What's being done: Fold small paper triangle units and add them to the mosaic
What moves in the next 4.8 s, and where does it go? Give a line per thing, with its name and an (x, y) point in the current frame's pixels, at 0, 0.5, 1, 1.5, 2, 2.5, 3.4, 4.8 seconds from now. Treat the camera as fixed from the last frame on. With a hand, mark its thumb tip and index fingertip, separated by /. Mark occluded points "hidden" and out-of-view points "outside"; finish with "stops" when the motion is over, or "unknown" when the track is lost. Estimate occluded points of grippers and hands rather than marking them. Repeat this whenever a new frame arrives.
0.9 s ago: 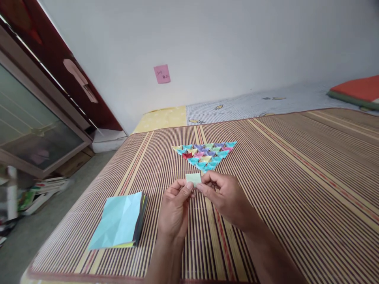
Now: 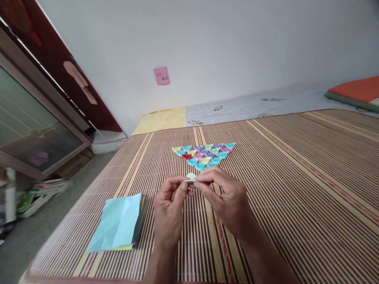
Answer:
small light green folded paper: (191, 178) (190, 182) (191, 181) (190, 183) (191, 183) (195, 185) (191, 185) (194, 197)
left hand: (186, 182)/(188, 181) (186, 182)/(186, 186) (190, 182)/(189, 180) (192, 182)/(192, 186) (188, 182)/(191, 189) (193, 184)/(195, 192) (185, 181)/(189, 194) (192, 190)/(192, 194)
right hand: (198, 182)/(196, 186) (195, 184)/(198, 193) (196, 182)/(198, 189) (195, 184)/(195, 187) (196, 185)/(196, 198) (197, 186)/(202, 202) (195, 187)/(198, 201) (196, 190)/(195, 194)

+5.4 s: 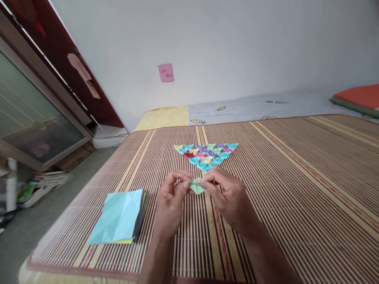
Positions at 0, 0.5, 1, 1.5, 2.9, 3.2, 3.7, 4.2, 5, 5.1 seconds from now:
small light green folded paper: (197, 186) (195, 182) (195, 181) (192, 181) (190, 182) (192, 183) (194, 182) (196, 184) (194, 187) (194, 187)
left hand: (189, 180)/(189, 183) (184, 177)/(184, 180) (188, 178)/(191, 176) (187, 175)/(186, 174) (187, 177)/(184, 176) (191, 180)/(188, 176) (199, 182)/(193, 178) (192, 177)/(199, 174) (193, 183)/(196, 178) (193, 183)/(197, 177)
right hand: (203, 180)/(204, 190) (209, 175)/(207, 183) (205, 177)/(202, 186) (205, 177)/(203, 184) (200, 182)/(194, 185) (199, 182)/(195, 186) (201, 183)/(199, 187) (204, 182)/(198, 186) (199, 184)/(197, 189) (200, 184)/(198, 190)

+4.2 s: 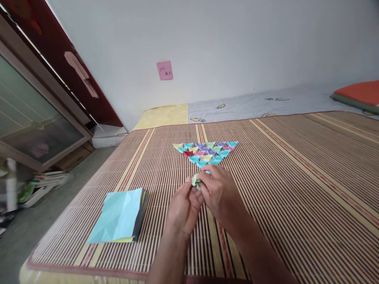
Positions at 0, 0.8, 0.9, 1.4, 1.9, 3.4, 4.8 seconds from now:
small light green folded paper: (196, 182) (194, 186) (194, 186) (193, 191) (193, 192) (197, 186) (199, 190)
left hand: (192, 176)/(199, 172) (193, 182)/(195, 177) (193, 182)/(196, 176) (188, 181)/(195, 174) (188, 179)/(198, 174) (195, 177)/(195, 179) (197, 180)/(199, 176)
right hand: (203, 180)/(198, 185) (199, 183)/(197, 188) (199, 182)/(198, 188) (201, 181)/(195, 182) (201, 184)/(197, 187) (197, 187)/(194, 186) (204, 181)/(207, 187)

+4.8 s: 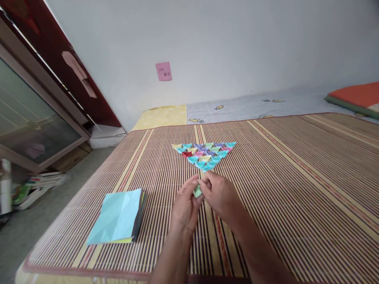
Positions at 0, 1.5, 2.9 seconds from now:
small light green folded paper: (198, 190) (241, 161) (230, 178)
left hand: (196, 180)/(197, 176) (176, 172)/(170, 189) (181, 173)/(174, 187)
right hand: (203, 182)/(206, 187) (248, 161)/(246, 161) (235, 176)/(231, 177)

